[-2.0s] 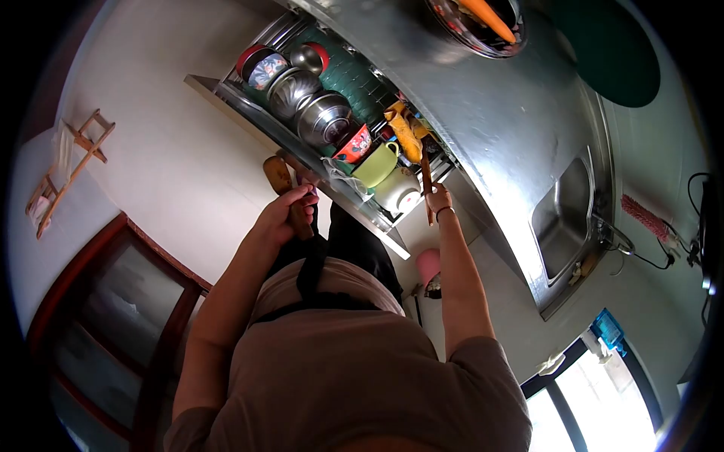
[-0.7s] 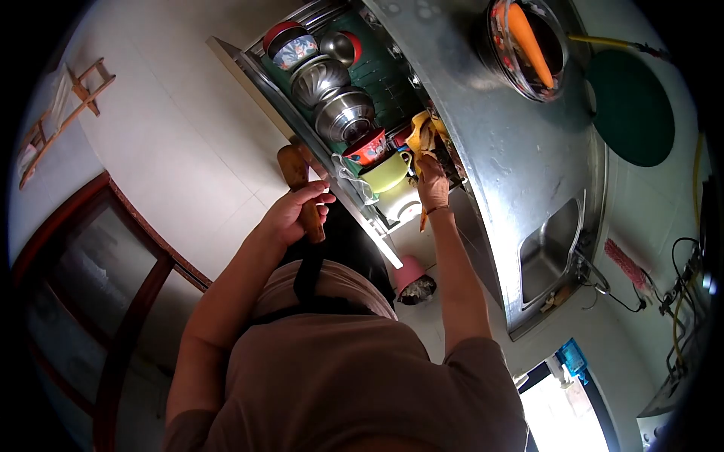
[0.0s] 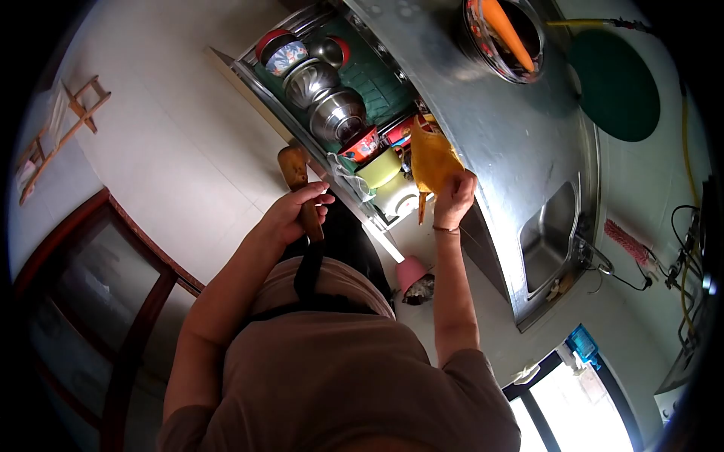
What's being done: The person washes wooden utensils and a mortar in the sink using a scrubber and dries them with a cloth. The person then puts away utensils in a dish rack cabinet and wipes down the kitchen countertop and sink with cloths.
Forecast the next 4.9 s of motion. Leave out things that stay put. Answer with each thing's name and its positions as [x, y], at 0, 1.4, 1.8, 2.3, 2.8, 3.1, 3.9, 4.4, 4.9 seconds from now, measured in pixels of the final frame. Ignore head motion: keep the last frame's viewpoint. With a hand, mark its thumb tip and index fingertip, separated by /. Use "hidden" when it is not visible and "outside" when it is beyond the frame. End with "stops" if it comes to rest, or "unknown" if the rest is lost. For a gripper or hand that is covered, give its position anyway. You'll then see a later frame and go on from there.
wooden pestle: [301, 190] [409, 207] [413, 188] [414, 145] [406, 127] [404, 148] [434, 177] [425, 157] [418, 156]
thin wooden spatula: [422, 203] [422, 203] [422, 203] [422, 203] [422, 203] [422, 203] [422, 203] [424, 190] [426, 180]
yellow cloth: [433, 160] [402, 247] [413, 257] [435, 237] [431, 234] [419, 235] [396, 231] [388, 208] [404, 220]
brown rag: hidden [430, 218] [399, 209] [402, 161] [397, 111] [383, 108] stops
left hand: [321, 187]/[327, 186] [395, 218]/[396, 203] [391, 202]/[390, 204] [402, 156]/[399, 154] [402, 131]/[395, 127] [397, 148]/[393, 148] [404, 195]/[402, 197] [358, 194]/[357, 198] [349, 188]/[350, 194]
right hand: [454, 180]/[455, 175] [429, 249]/[433, 254] [442, 257]/[451, 262] [466, 252]/[467, 255] [462, 250]/[462, 247] [452, 246]/[448, 241] [420, 202]/[418, 208] [416, 163]/[431, 153] [419, 206]/[427, 210]

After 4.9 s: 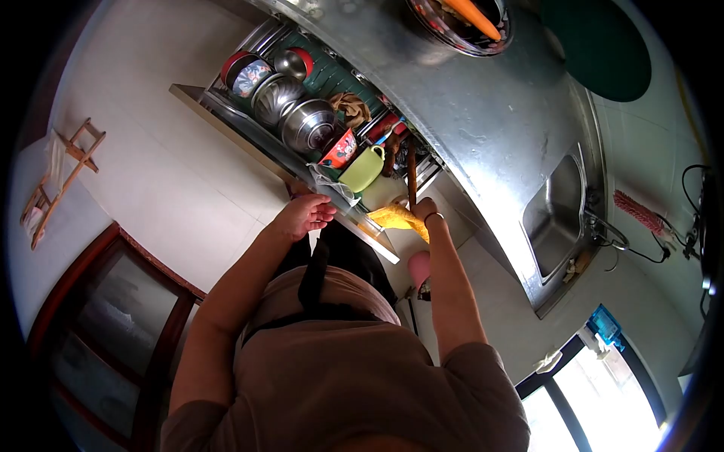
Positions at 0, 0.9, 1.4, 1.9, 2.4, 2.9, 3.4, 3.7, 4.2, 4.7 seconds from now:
thin wooden spatula: [412, 175] [435, 204] hidden hidden hidden hidden hidden hidden hidden hidden
yellow cloth: [398, 219] [403, 248] [420, 205] [239, 127] [143, 46] hidden hidden hidden hidden hidden
dish rack drawer: [312, 133] [319, 121] [314, 79] [354, 90] [354, 90] [354, 90] hidden hidden hidden hidden
left hand: [325, 197]/[328, 203] [345, 186]/[346, 183] [365, 137]/[366, 137] [221, 112]/[225, 141] [135, 42]/[151, 29] unknown
right hand: [410, 203]/[419, 206] [414, 253]/[409, 246] [456, 197]/[446, 178] [241, 116]/[217, 142] [129, 52]/[126, 74] unknown

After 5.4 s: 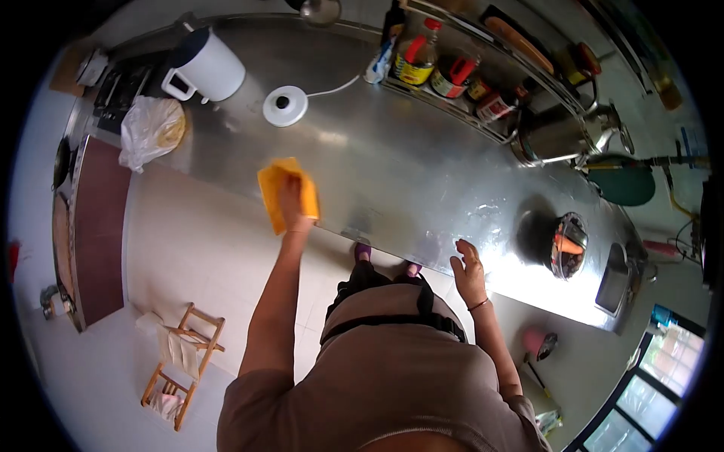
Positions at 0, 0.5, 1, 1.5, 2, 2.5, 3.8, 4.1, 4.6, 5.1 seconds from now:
yellow cloth: [287, 194] [343, 191] [339, 188] [335, 185] [260, 203] [190, 257] [190, 209] [194, 218] [223, 212] [252, 224]
purple chenille cleaning mitt: hidden hidden hidden hidden [154, 90] [170, 80] [217, 141] [245, 152] [413, 162] [494, 181]
left hand: [312, 184]/[300, 171] [367, 198]/[345, 177] unknown
right hand: [455, 258]/[461, 244] [458, 273]/[462, 262] [455, 275]/[459, 265] [436, 269]/[438, 259] [321, 197]/[317, 186] [176, 100]/[170, 89] [208, 180]/[223, 172] [241, 180]/[242, 160] [397, 175]/[407, 156] [479, 166]/[496, 164]

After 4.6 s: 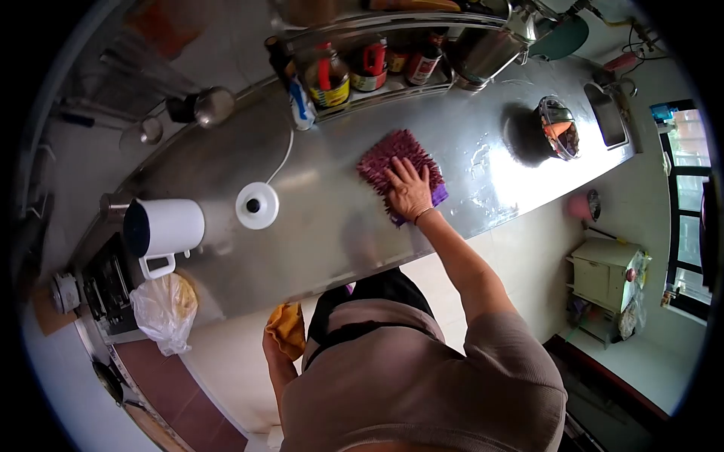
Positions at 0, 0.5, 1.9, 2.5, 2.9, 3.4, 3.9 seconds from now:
yellow cloth: [286, 329] [317, 319] [364, 280] [358, 322] [355, 340] [354, 350] [362, 350]
purple chenille cleaning mitt: [400, 173] [468, 128] [514, 131] [411, 139] [399, 221] [434, 126] [345, 234]
left hand: [272, 317]/[284, 308] [304, 312]/[317, 304] [345, 272]/[358, 265] [338, 321]/[348, 309] [338, 336]/[347, 326] [338, 351]/[346, 340] [348, 346]/[359, 336]
right hand: [394, 190]/[389, 169] [446, 125]/[457, 112] [497, 137]/[502, 122] [383, 162]/[384, 140] [391, 251]/[378, 237] [404, 122]/[414, 108] [344, 266]/[330, 256]

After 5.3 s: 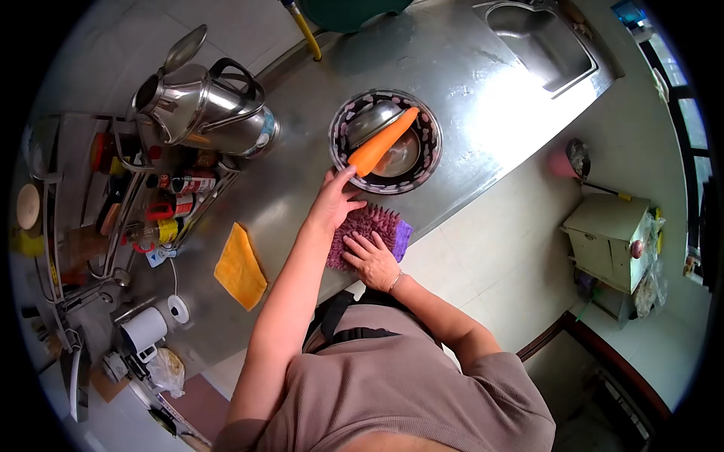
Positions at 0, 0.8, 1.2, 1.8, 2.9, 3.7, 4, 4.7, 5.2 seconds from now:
purple chenille cleaning mitt: [369, 236] [438, 144] [361, 193] [375, 74] [425, 66] [518, 60] [512, 57] [517, 109] [590, 57]
stacked metal bowls with carrot: [386, 142] [343, 135] [272, 249] [287, 227] [304, 197] [298, 198] [295, 200] stops
left hand: [351, 169]/[351, 167] [307, 186]/[313, 158] [262, 295]/[253, 276] [300, 275]/[295, 254] [310, 244]/[304, 231] [307, 242]/[299, 231] [305, 240]/[299, 230] [314, 265]/[313, 276] [417, 285]/[408, 294]
right hand: [360, 270]/[346, 253] [414, 171]/[411, 147] [347, 233]/[337, 205] [358, 97]/[354, 77] [430, 74]/[423, 65] [517, 66]/[511, 58] [513, 68]/[507, 56] [520, 130]/[513, 112] [593, 65]/[592, 59]

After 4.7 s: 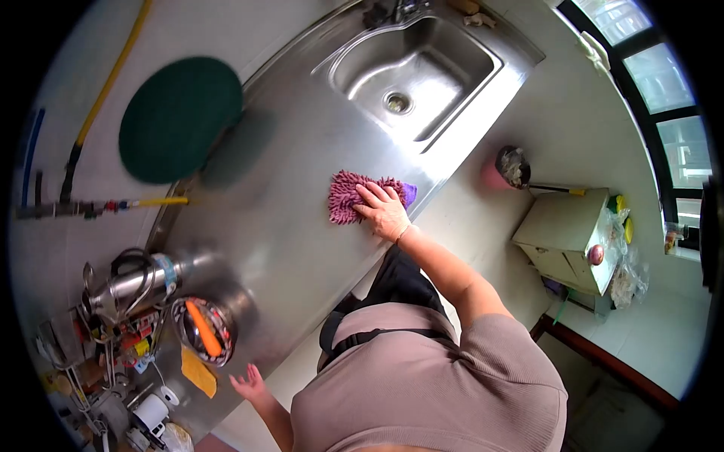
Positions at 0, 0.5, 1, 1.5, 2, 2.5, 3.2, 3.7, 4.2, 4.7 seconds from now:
purple chenille cleaning mitt: [364, 198] [475, 64] [453, 124] [464, 47] [508, 49] [475, 103] [350, 147] [337, 150] [341, 155] [224, 167]
round green cutting board: [181, 120] [181, 120] [181, 120] [181, 120] [181, 120] [181, 120] [181, 120] [181, 120] [202, 119] [241, 294]
left hand: [229, 374]/[239, 375] [313, 375]/[317, 377] [319, 349]/[331, 349] [344, 326]/[357, 317] [364, 306]/[371, 304] [361, 329]/[366, 322] [267, 291]/[271, 282] [139, 178]/[126, 182] [158, 159]/[152, 173] [215, 351]/[206, 354]
right hand: [372, 221]/[357, 205] [481, 74]/[477, 66] [448, 137]/[442, 125] [468, 45]/[465, 37] [507, 54]/[501, 43] [478, 110]/[477, 100] [360, 131]/[345, 129] [342, 164]/[324, 144] [337, 148]/[330, 137] [233, 166]/[220, 154]

